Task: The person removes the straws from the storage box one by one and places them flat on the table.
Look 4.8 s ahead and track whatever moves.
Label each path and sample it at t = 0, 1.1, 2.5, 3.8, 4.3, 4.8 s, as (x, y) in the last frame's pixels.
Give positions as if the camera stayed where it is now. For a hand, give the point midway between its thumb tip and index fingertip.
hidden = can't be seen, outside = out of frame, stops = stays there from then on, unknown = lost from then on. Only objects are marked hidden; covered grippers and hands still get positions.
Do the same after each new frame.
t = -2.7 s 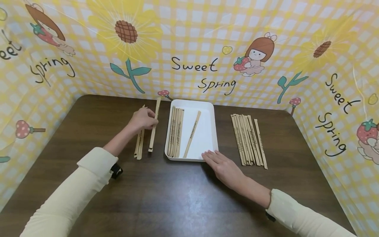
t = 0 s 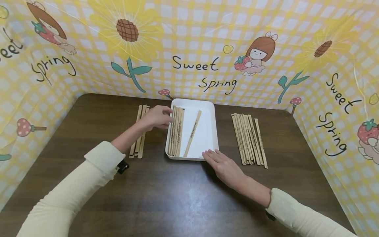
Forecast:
paper-wrapped straw: (192, 134) (192, 134) (187, 126) (141, 125) (135, 128) (135, 130)
left hand: (168, 117) (186, 128) (180, 124) (135, 122) (130, 125) (130, 127)

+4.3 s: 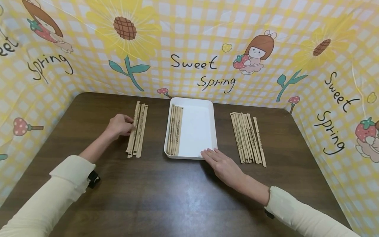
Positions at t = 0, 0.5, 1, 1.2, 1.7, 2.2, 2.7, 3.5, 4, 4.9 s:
paper-wrapped straw: hidden hidden hidden hidden hidden (179, 131) (179, 131) (182, 132) (186, 132) (182, 124)
left hand: (129, 124) (129, 126) (134, 120) (142, 119) (158, 116) (169, 119) (176, 124) (176, 125) (177, 132) (175, 123)

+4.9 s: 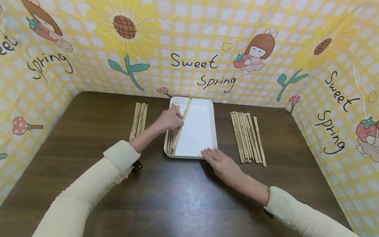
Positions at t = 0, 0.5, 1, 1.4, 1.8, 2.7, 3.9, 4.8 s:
paper-wrapped straw: (182, 123) (163, 122) (143, 122) (134, 123) (131, 128) stops
left hand: (175, 122) (157, 120) (137, 121) (130, 123) (126, 126) (127, 122) (168, 120) (175, 123)

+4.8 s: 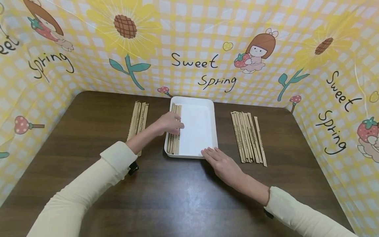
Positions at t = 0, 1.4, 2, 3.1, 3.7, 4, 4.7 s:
paper-wrapped straw: (179, 130) (186, 131) (179, 122) (139, 121) (128, 125) stops
left hand: (176, 123) (179, 128) (174, 118) (134, 116) (125, 120) (125, 120) (138, 114)

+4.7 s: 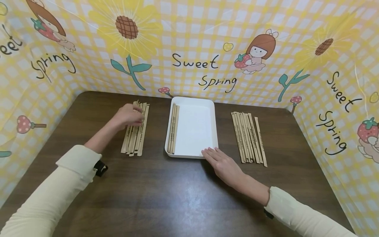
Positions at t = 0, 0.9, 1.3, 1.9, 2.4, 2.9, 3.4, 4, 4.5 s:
paper-wrapped straw: (176, 130) (176, 130) (176, 129) (178, 130) (183, 131) (184, 131) (183, 126) (171, 122) (152, 122)
left hand: (139, 114) (174, 121) (175, 123) (174, 126) (175, 131) (175, 131) (175, 127) (165, 121) (146, 120)

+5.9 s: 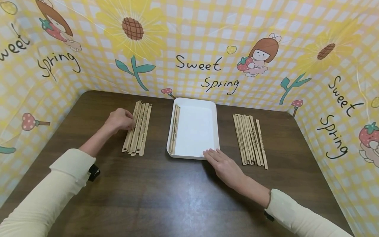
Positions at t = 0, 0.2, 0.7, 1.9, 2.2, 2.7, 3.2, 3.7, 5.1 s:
paper-wrapped straw: (176, 130) (176, 130) (176, 130) (181, 131) (184, 132) (187, 132) (188, 131) (186, 125) (146, 126)
left hand: (130, 121) (137, 119) (156, 118) (174, 128) (176, 129) (179, 129) (180, 131) (176, 125) (138, 125)

